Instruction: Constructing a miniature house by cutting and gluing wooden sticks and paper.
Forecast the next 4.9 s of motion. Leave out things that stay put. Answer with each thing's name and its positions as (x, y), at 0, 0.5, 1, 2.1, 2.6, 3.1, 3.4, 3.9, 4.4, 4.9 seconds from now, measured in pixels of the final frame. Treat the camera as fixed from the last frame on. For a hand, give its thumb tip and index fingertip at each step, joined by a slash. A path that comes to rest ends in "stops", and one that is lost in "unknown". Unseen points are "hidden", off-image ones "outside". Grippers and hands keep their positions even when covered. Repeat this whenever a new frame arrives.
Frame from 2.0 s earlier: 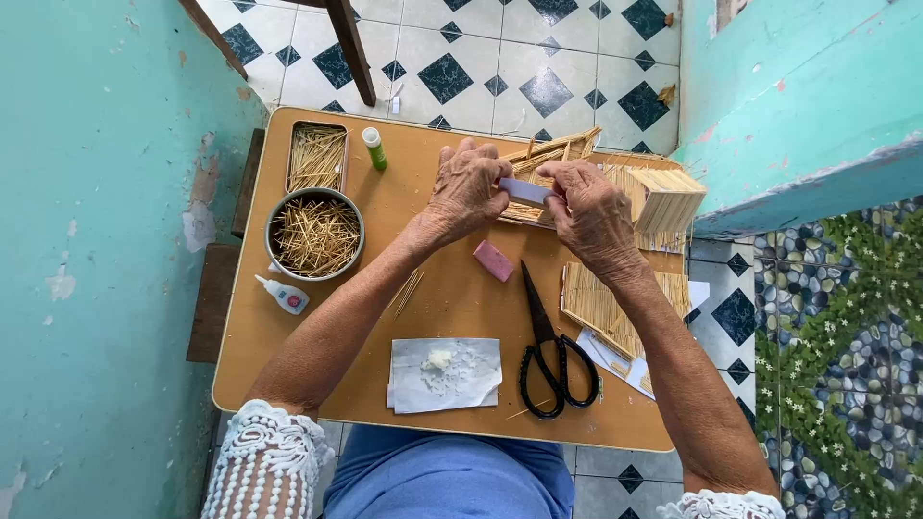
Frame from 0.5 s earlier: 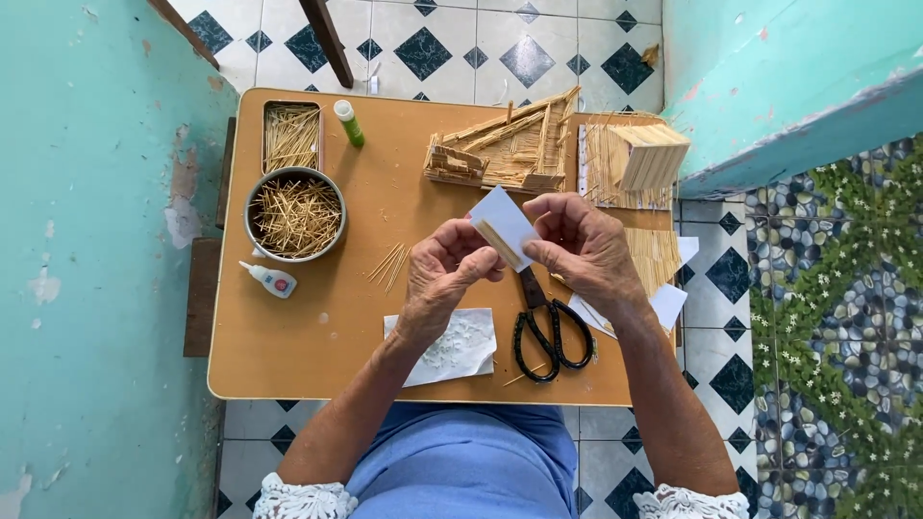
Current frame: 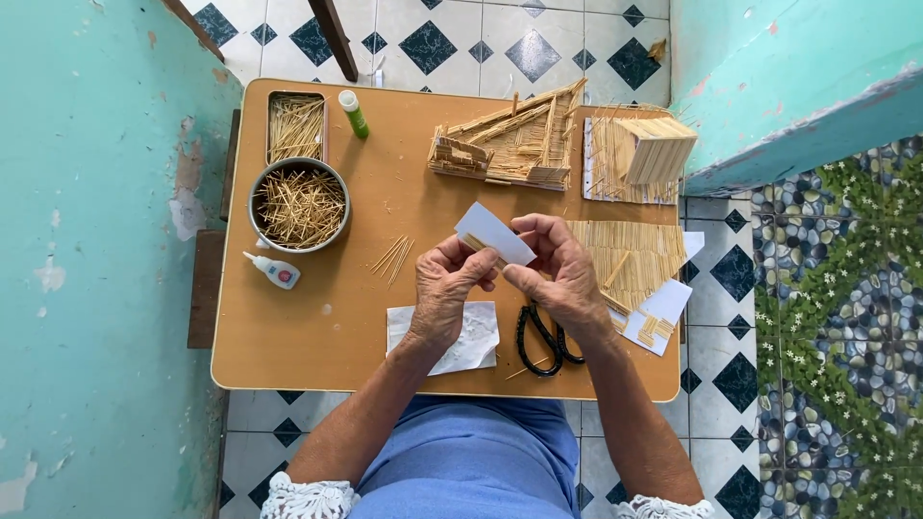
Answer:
black scissors: (541, 326) (541, 326) (541, 326) (542, 298) (568, 313) (601, 321) (552, 337) (560, 300) (564, 232) (560, 228)
paper-backed strip of wooden sticks: (485, 249) (484, 255) (481, 254) (440, 253) (446, 255) (434, 251) (468, 231) (481, 186) (504, 155) (504, 154)
left hand: (497, 250)/(492, 248) (487, 249)/(481, 255) (488, 254)/(483, 262) (441, 249)/(439, 258) (448, 252)/(444, 261) (436, 249)/(432, 262) (470, 228)/(463, 242) (483, 182)/(472, 202) (511, 149)/(505, 159) (511, 146)/(504, 161)
right hand: (502, 271)/(515, 224) (497, 270)/(516, 230) (490, 268)/(510, 230) (563, 352)/(567, 306) (585, 375)/(579, 331) (583, 372)/(585, 302) (552, 392)/(544, 313) (547, 349)/(547, 278) (545, 297)/(547, 229) (545, 290)/(544, 225)

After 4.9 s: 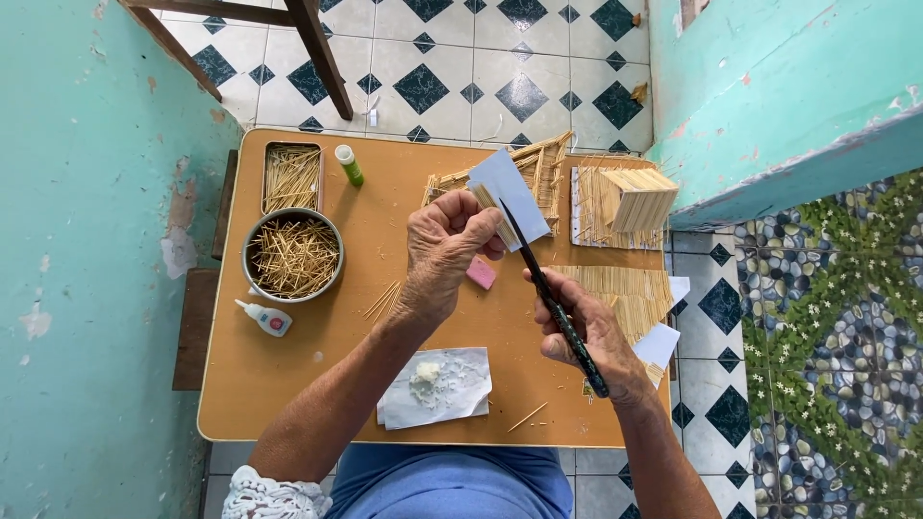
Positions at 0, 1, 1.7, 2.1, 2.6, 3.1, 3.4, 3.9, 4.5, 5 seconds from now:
black scissors: (549, 297) (550, 296) (553, 296) (557, 295) (561, 294) (563, 295) (565, 296) (565, 297) (569, 302) (570, 304)
paper-backed strip of wooden sticks: (495, 216) (500, 220) (509, 226) (513, 228) (518, 230) (522, 231) (527, 231) (527, 234) (530, 238) (532, 242)
left hand: (501, 209)/(494, 223) (508, 214)/(503, 225) (514, 217)/(510, 232) (517, 220)/(512, 233) (519, 219)/(513, 232) (527, 220)/(520, 235) (530, 221)/(522, 236) (530, 224)/(524, 237) (533, 229)/(525, 242) (534, 234)/(527, 246)
right hand: (536, 346)/(534, 277) (536, 333)/(536, 278) (537, 336)/(542, 285) (544, 335)/(551, 286) (548, 334)/(559, 284) (545, 333)/(558, 283) (549, 333)/(559, 284) (552, 334)/(563, 286) (554, 342)/(570, 294) (560, 344)/(574, 299)

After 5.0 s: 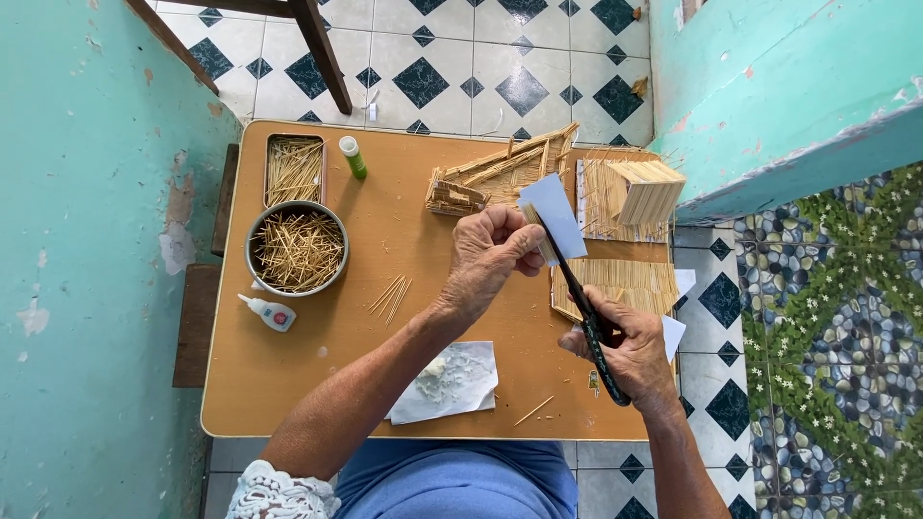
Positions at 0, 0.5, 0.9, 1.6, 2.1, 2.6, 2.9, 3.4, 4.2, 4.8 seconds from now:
black scissors: (578, 297) (579, 301) (581, 301) (577, 306) (558, 345) (561, 348) (603, 325) (562, 302) (572, 294) (557, 292)
paper-backed strip of wooden sticks: (541, 234) (547, 242) (553, 245) (553, 258) (536, 302) (530, 329) (518, 316) (529, 316) (539, 307) (531, 303)
white rectangular paper piece: hidden hidden hidden (580, 246) (555, 291) (542, 292) stops
left hand: (543, 226)/(535, 238) (550, 232)/(541, 245) (556, 238)/(548, 248) (558, 255)/(548, 264) (540, 298)/(523, 308) (532, 324)/(525, 332) (520, 323)/(506, 330) (528, 339)/(518, 341) (530, 335)/(527, 334) (520, 318)/(516, 321)
right hand: (567, 337)/(581, 292) (566, 331)/(580, 291) (564, 329)/(580, 291) (551, 331)/(568, 294) (540, 369)/(547, 332) (543, 365)/(547, 335) (566, 347)/(585, 307) (524, 322)/(551, 276) (531, 313)/(560, 270) (523, 314)/(549, 267)

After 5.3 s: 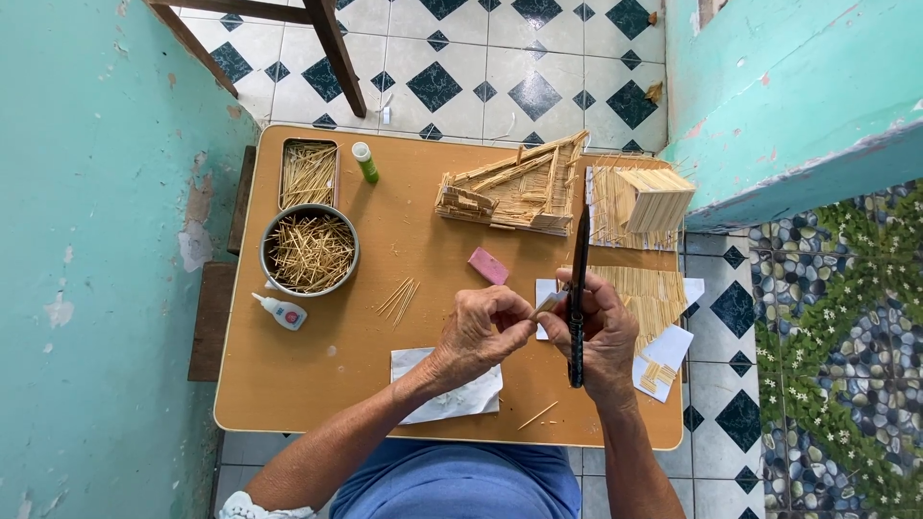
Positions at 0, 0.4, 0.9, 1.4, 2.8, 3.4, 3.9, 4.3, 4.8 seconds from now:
black scissors: (578, 296) (575, 296) (570, 295) (568, 299) (564, 298) (586, 353) stops
paper-backed strip of wooden sticks: (545, 307) (543, 310) (543, 311) (541, 312) (528, 308) (521, 304) (527, 311) stops
right hand: (538, 316)/(564, 273) (535, 316)/(561, 274) (531, 318)/(557, 274) (530, 320)/(555, 277) (528, 322)/(553, 272) (584, 402)/(568, 329) (583, 400)/(569, 327) (572, 402)/(568, 331) (568, 400)/(564, 330)

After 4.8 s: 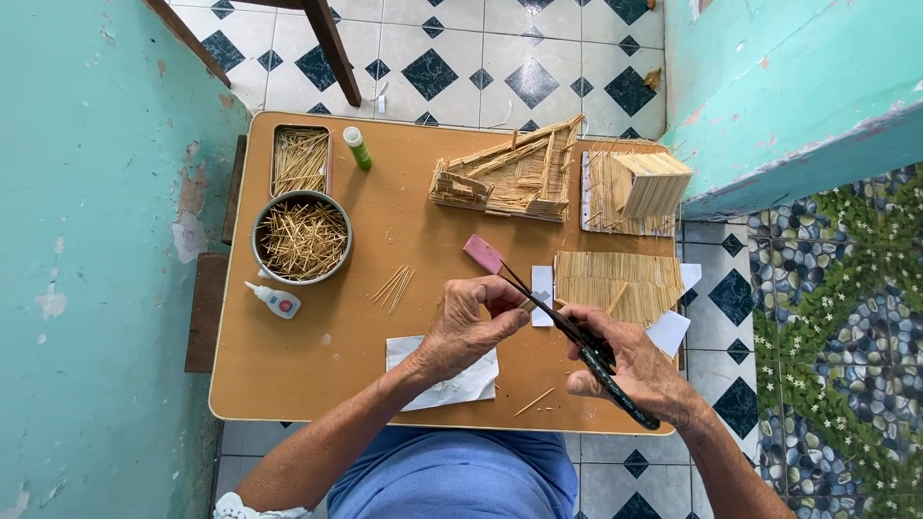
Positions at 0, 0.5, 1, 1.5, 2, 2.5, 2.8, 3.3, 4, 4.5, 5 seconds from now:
black scissors: (575, 336) (572, 337) (571, 339) (576, 353) (579, 363) (602, 327) (565, 320) (556, 311) (562, 299) (534, 315) (540, 321)
paper-backed strip of wooden sticks: (522, 303) (522, 305) (522, 306) (533, 325) (536, 336) (532, 321) (527, 298) (507, 301) (518, 314) (515, 331) (512, 341)
left hand: (528, 313)/(526, 310) (529, 316)/(526, 313) (528, 316)/(526, 317) (534, 331)/(537, 328) (533, 342)/(540, 340) (546, 319)/(543, 317) (539, 299)/(539, 289) (527, 306)/(521, 289) (513, 303)/(510, 294) (513, 326)/(514, 321) (507, 340)/(505, 338)
right hand: (563, 384)/(559, 315) (557, 386)/(554, 318) (555, 383)/(552, 324) (559, 379)/(556, 352) (561, 389)/(559, 359) (554, 348)/(578, 302) (519, 321)/(553, 288) (516, 326)/(537, 289) (527, 322)/(543, 286) (514, 333)/(523, 295) (520, 339)/(527, 303)

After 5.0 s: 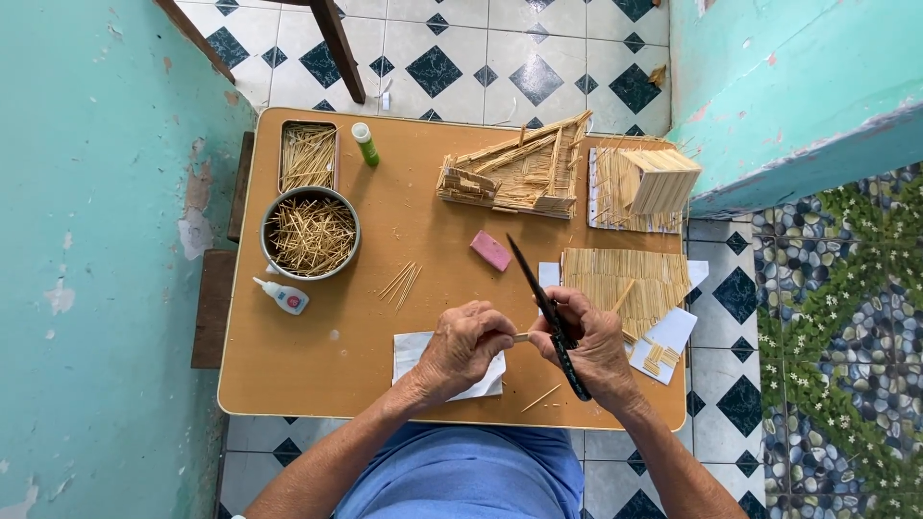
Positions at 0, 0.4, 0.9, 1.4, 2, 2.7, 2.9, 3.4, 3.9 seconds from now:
black scissors: (549, 317) (534, 325) (561, 331) (577, 362) (579, 357) (603, 349) (603, 361) (578, 360) (576, 360)
paper-backed strip of wooden sticks: (521, 337) (520, 347) (515, 334) (517, 322) (526, 324) (521, 315) (527, 324) (529, 329) (531, 332)
left hand: (516, 336)/(514, 334) (517, 349)/(516, 348) (513, 343)/(513, 343) (520, 329)/(522, 324) (525, 331)/(527, 330) (517, 326)/(521, 319) (527, 335)/(531, 330) (530, 339)/(531, 339) (530, 341)/(533, 338)
right hand: (529, 335)/(536, 299) (523, 342)/(525, 309) (539, 366)/(540, 313) (573, 409)/(555, 335) (571, 407)/(561, 337) (583, 382)/(581, 319) (589, 400)/(576, 323) (571, 415)/(557, 335) (569, 409)/(557, 338)

